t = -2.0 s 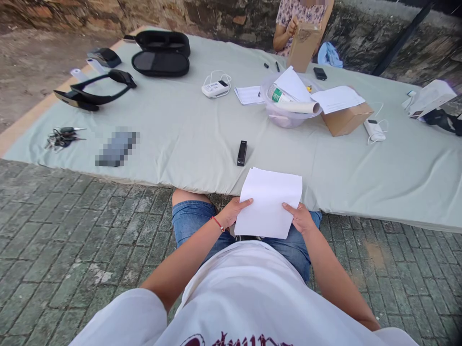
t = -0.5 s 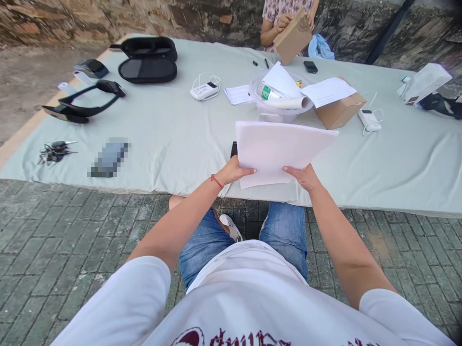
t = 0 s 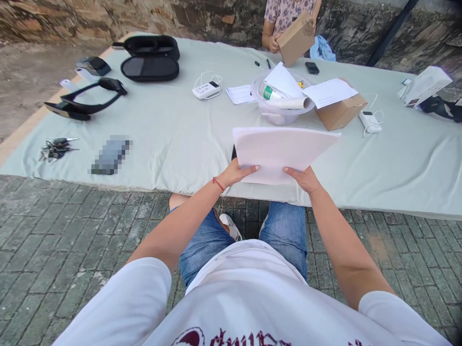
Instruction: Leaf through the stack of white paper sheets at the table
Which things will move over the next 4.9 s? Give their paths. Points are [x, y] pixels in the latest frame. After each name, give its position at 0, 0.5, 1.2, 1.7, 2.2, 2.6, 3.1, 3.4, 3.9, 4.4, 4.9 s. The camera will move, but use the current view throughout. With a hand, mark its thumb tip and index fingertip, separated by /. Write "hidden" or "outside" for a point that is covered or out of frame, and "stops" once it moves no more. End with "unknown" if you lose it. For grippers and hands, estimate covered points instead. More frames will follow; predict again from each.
stack of white paper sheets: [282, 154] [269, 200] [273, 201] [273, 202] [273, 201] [274, 202] [269, 203] [268, 202] [266, 202] stops
left hand: [259, 170]/[258, 160] [257, 201]/[260, 200] [246, 192]/[254, 192] [237, 183]/[242, 181] [236, 184]/[241, 178] [236, 185]/[241, 180] [235, 182]/[229, 166] [235, 180]/[234, 174] [234, 180]/[232, 173] [233, 183]/[229, 172] [229, 184]/[234, 175]
right hand: [285, 169]/[286, 156] [283, 196]/[281, 196] [291, 205]/[286, 205] [293, 206]/[288, 208] [296, 206]/[290, 205] [299, 207]/[291, 204] [296, 208]/[287, 206] [294, 207]/[286, 204] [292, 207]/[284, 205] [290, 207]/[283, 204] [293, 208]/[286, 207]

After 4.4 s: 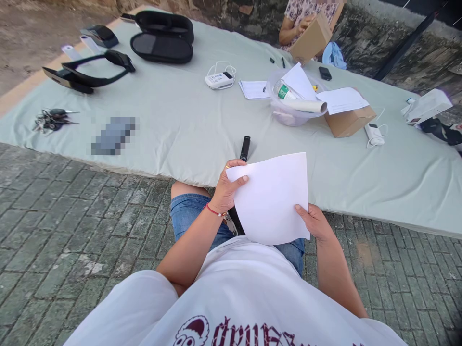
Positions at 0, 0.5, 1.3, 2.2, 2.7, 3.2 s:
left hand: [247, 177]/[242, 166] [243, 177]/[245, 169] [239, 173]/[240, 172] [239, 173]/[241, 179] [237, 173]/[240, 180] [237, 174]/[240, 184]

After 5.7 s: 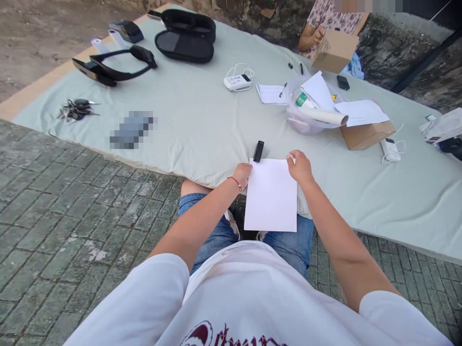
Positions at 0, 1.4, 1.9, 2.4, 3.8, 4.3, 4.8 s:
stack of white paper sheets: [271, 194] [267, 202] [276, 205] [277, 204] [289, 206] [282, 206] [281, 206]
left hand: [255, 166]/[253, 164] [257, 170]/[255, 170] [269, 174]/[265, 179] [260, 171]/[260, 174] [253, 211]/[254, 213] [259, 210]/[257, 213] [260, 212]/[250, 214]
right hand: [288, 157]/[288, 154] [286, 144]/[284, 143] [308, 212]/[309, 200] [292, 214]/[286, 214] [305, 217]/[305, 210] [300, 218]/[297, 212] [298, 219]/[295, 215]

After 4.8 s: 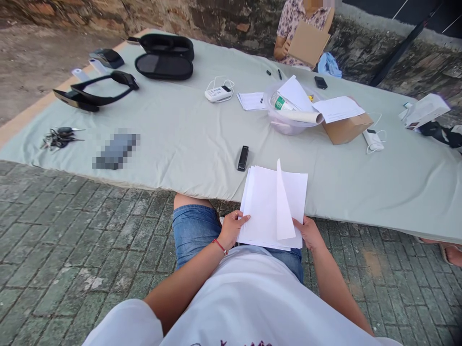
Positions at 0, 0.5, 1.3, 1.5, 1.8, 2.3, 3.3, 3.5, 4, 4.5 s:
left hand: [251, 216]/[243, 219] [247, 215]/[243, 209] [248, 213]/[242, 217] [246, 213]/[240, 207] [246, 212]/[248, 215] [249, 215]/[242, 219] [241, 214]/[239, 203] [242, 213]/[237, 203] [245, 212]/[244, 211] [251, 219]/[250, 217]
right hand: [291, 218]/[288, 214] [304, 215]/[302, 213] [296, 217]/[295, 214] [302, 216]/[302, 212] [299, 216]/[297, 212] [294, 216]/[293, 213] [296, 215]/[297, 215] [301, 215]/[301, 215] [285, 216]/[285, 218] [290, 216]/[289, 216]

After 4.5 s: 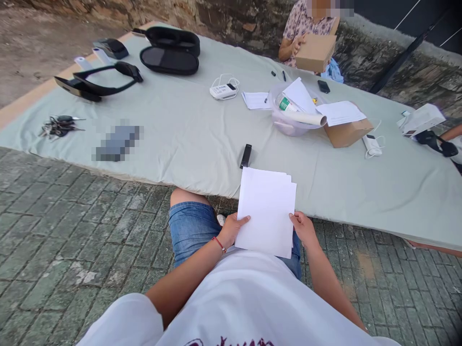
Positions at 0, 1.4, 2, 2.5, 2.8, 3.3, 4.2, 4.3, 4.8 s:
left hand: [252, 216]/[250, 216] [242, 208]/[245, 214] [243, 208]/[239, 214] [243, 209]/[241, 207] [244, 208]/[242, 215] [243, 209]/[236, 201] [245, 208]/[238, 212] [245, 208]/[238, 212] [242, 210]/[234, 201]
right hand: [289, 215]/[289, 215] [293, 219]/[289, 215] [292, 219]/[289, 215] [295, 218]/[294, 214] [288, 217]/[285, 214] [294, 215]/[293, 212] [287, 214]/[285, 210] [288, 214]/[286, 211] [299, 214]/[298, 209]

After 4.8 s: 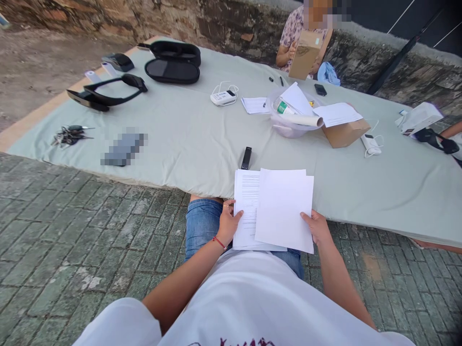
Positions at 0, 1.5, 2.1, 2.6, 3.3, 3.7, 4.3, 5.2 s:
stack of white paper sheets: [274, 210] [260, 211] [261, 213] [291, 196] [291, 184] [287, 182] [273, 204] [269, 213]
left hand: [244, 211]/[236, 202] [236, 204]/[239, 208] [250, 214]/[252, 215] [263, 211]/[265, 209] [267, 180]/[268, 176] [264, 181]/[269, 175] [261, 198]/[262, 196] [256, 206]/[260, 208]
right hand: [301, 213]/[299, 209] [278, 209]/[282, 216] [285, 212]/[285, 213] [293, 217]/[289, 203] [302, 179]/[295, 174] [296, 181]/[288, 177] [291, 191]/[287, 188] [290, 215]/[289, 220]

